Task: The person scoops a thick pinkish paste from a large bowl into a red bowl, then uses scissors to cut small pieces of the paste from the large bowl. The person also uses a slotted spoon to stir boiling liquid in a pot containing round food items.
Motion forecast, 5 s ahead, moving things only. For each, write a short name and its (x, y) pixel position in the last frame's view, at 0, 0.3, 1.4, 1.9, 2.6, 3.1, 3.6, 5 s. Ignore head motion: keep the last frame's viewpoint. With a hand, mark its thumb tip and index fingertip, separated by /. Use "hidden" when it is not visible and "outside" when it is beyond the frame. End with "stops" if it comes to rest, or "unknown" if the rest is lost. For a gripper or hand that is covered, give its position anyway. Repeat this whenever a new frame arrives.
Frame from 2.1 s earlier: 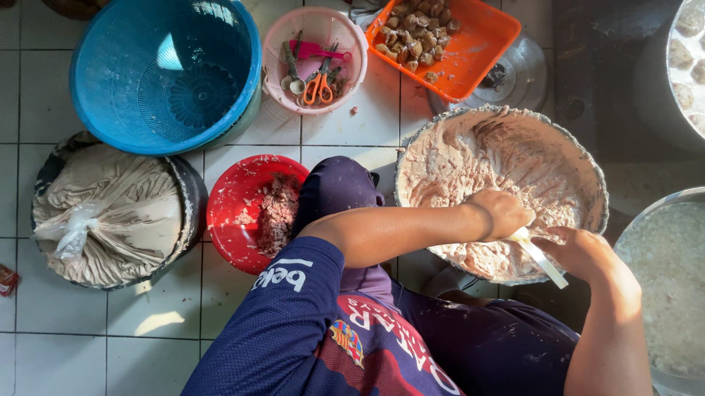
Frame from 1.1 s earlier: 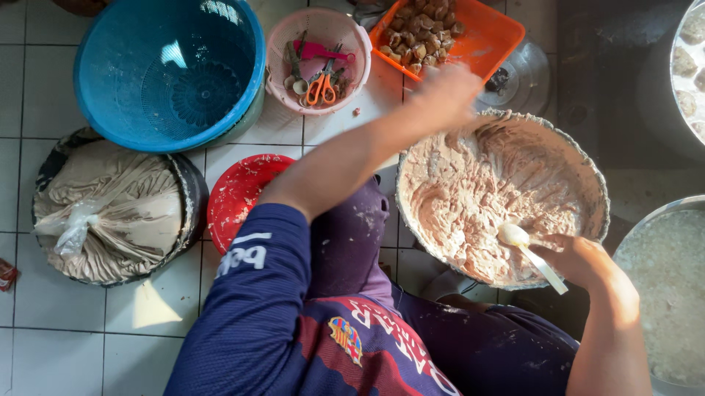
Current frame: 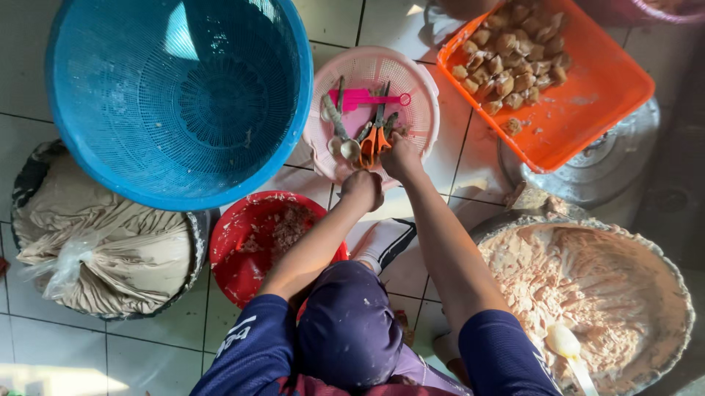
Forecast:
orange-handled scissors: (378, 128) (376, 128) (421, 131) (443, 148) (452, 192) outside outside outside
handful of brownish food scraps: hidden hidden hidden (368, 145) (382, 138) (573, 297) (560, 359) (519, 329)
left hand: (373, 189)/(372, 185) (362, 158)/(363, 153) (382, 145)/(384, 132) (372, 144)/(370, 141) (386, 135)/(393, 128) (584, 303)/(583, 292) (567, 364)/(569, 359) (527, 334)/(527, 332)
right hand: (383, 151)/(391, 141) (377, 155)/(388, 143) (408, 166)/(417, 153) (430, 182)/(444, 160) (437, 219)/(452, 194) outside/(597, 374) outside outside

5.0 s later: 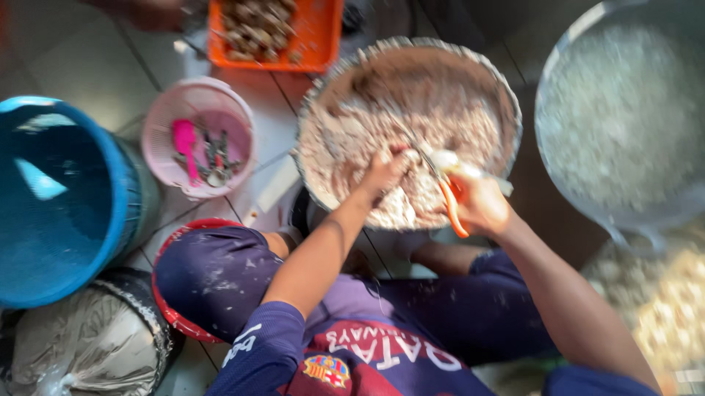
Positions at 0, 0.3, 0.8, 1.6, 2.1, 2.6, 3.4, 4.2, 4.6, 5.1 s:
orange-handled scissors: (438, 176) (442, 174) (455, 170) (454, 179) (445, 182) stops
handful of brownish food scraps: (403, 155) (394, 147) (383, 143) (388, 148) (397, 155) (398, 155) (390, 148) (392, 150) (393, 155) (399, 156)
left hand: (410, 153)/(413, 152) (405, 143)/(407, 139) (397, 144)/(395, 135) (403, 159)/(400, 141) (405, 159)/(406, 151) (407, 159)/(405, 155) (407, 156)/(399, 142) (399, 157)/(403, 143) (406, 165)/(403, 154) (408, 167)/(404, 152)
right hand: (433, 205)/(447, 186) (440, 198)/(448, 184) (444, 202)/(460, 183) (451, 196)/(459, 192) (436, 215)/(452, 189) (453, 203)/(462, 199) (446, 201)/(458, 198) (434, 218)/(449, 193) (438, 211)/(450, 196) (447, 204)/(452, 205)

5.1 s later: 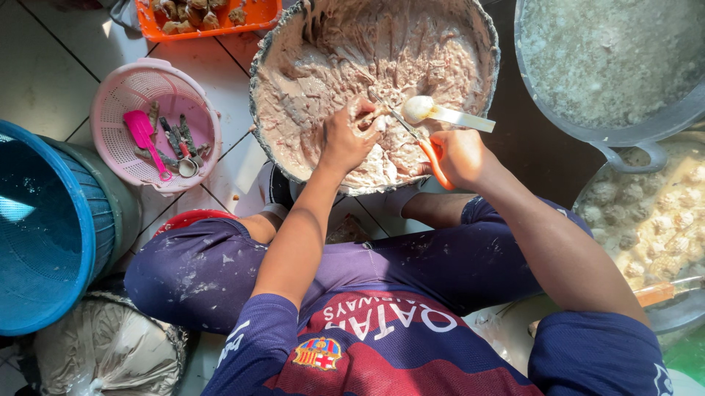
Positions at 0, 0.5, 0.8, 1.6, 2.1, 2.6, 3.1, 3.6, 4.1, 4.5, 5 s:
left hand: (379, 128)/(371, 113) (383, 126)/(378, 115) (383, 123)/(375, 112) (380, 126)/(377, 110) (383, 119)/(380, 112) (375, 121)/(377, 109) (387, 124)/(382, 114) (372, 123)/(372, 103) (373, 122)/(373, 97) (384, 118)/(381, 104) (384, 116)/(383, 106)
right hand: (429, 160)/(435, 161) (424, 158)/(430, 162) (415, 164)/(432, 161) (415, 167)/(435, 154) (405, 173)/(425, 147) (415, 167)/(434, 159) (411, 169)/(432, 156) (408, 176)/(422, 147) (401, 176)/(421, 142) (401, 174)/(423, 146) (407, 170)/(427, 156)

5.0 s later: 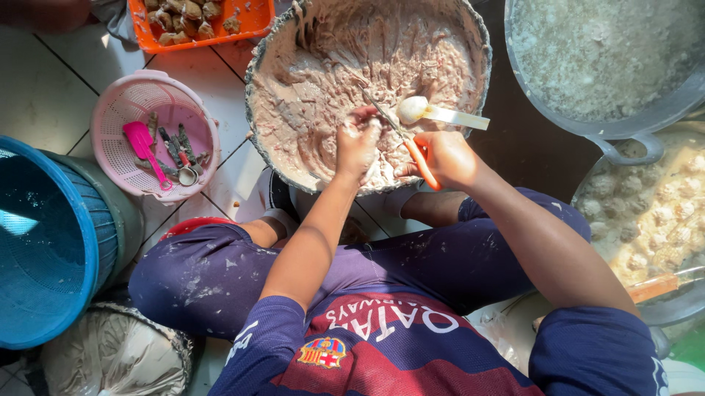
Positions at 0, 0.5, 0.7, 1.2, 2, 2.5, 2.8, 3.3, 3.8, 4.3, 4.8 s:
handful of brownish food scraps: (367, 122) (355, 116) (360, 117) (356, 109) (358, 116) (365, 113) (373, 116) (359, 113) (369, 118) (362, 112) (361, 113)
left hand: (377, 117)/(375, 107) (366, 117)/(360, 103) (369, 125)/(357, 112) (359, 113)/(359, 97) (369, 117)/(366, 108) (372, 111)/(369, 105) (382, 116)/(377, 110) (367, 114)/(363, 96) (378, 115)/(374, 112) (369, 112)/(369, 106) (369, 112)/(365, 103)
right hand: (401, 170)/(421, 155) (397, 180)/(415, 155) (396, 182)/(414, 156) (394, 177)/(409, 169) (399, 168)/(412, 166) (393, 178)/(412, 152) (395, 170)/(414, 154) (402, 174)/(418, 151) (398, 174)/(421, 154) (400, 172)/(417, 171) (400, 173)/(414, 166)

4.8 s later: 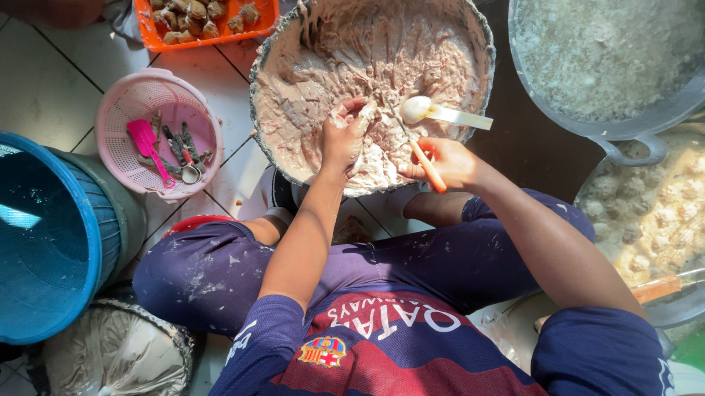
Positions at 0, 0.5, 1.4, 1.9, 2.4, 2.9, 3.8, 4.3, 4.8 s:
orange-handled scissors: (411, 141) (410, 142) (405, 140) (401, 153) (411, 149) (418, 138) (393, 136) (365, 146) (400, 152)
small clump of brownish food scraps: hidden hidden hidden hidden hidden hidden (150, 162) (260, 93) (364, 128)
left hand: (370, 109)/(367, 101) (377, 113)/(378, 108) (377, 110)/(376, 104) (379, 114)/(375, 109) (327, 103)/(327, 95) (190, 168)/(191, 167) (156, 154)/(158, 148) (260, 104)/(263, 85) (365, 139)/(364, 121)
right hand: (400, 171)/(414, 164) (398, 175)/(418, 165) (394, 173)/(406, 163) (398, 179)/(408, 177) (409, 181)/(425, 170) (415, 171)/(434, 151) (391, 171)/(412, 142) (364, 185)/(374, 147) (392, 186)/(414, 166)

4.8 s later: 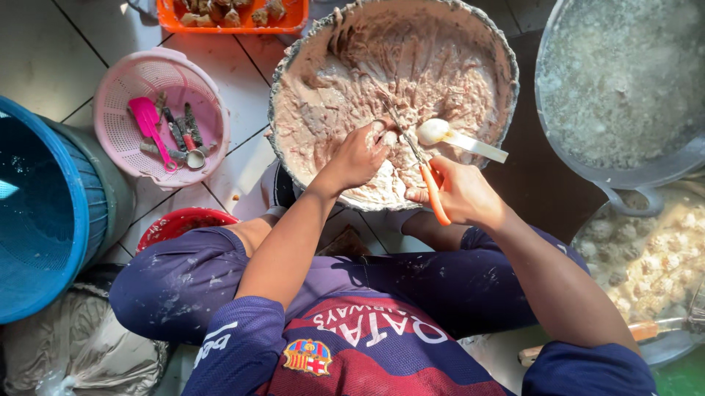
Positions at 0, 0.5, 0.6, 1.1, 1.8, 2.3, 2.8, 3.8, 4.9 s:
orange-handled scissors: (422, 164) (428, 172) (432, 171) (435, 168) (428, 178) (442, 160) (435, 160) (431, 137) (459, 163)
small clump of brownish food scraps: (388, 134) (399, 140) (399, 147) (383, 144) (386, 146) (373, 137) (330, 72) hidden hidden
left hand: (387, 145)/(389, 127) (397, 151)/(398, 135) (404, 159)/(407, 151) (374, 152)/(387, 136) (383, 161)/(387, 153) (376, 143)/(381, 129) (329, 85)/(321, 78) (206, 152)/(204, 146) (433, 119)/(430, 113)
right hand: (410, 196)/(433, 180) (416, 203)/(440, 194) (417, 197)/(438, 187) (419, 200)/(440, 186) (417, 213)/(441, 193) (431, 187)/(443, 180) (420, 189)/(436, 170) (422, 169)/(443, 148) (440, 199)/(448, 177)

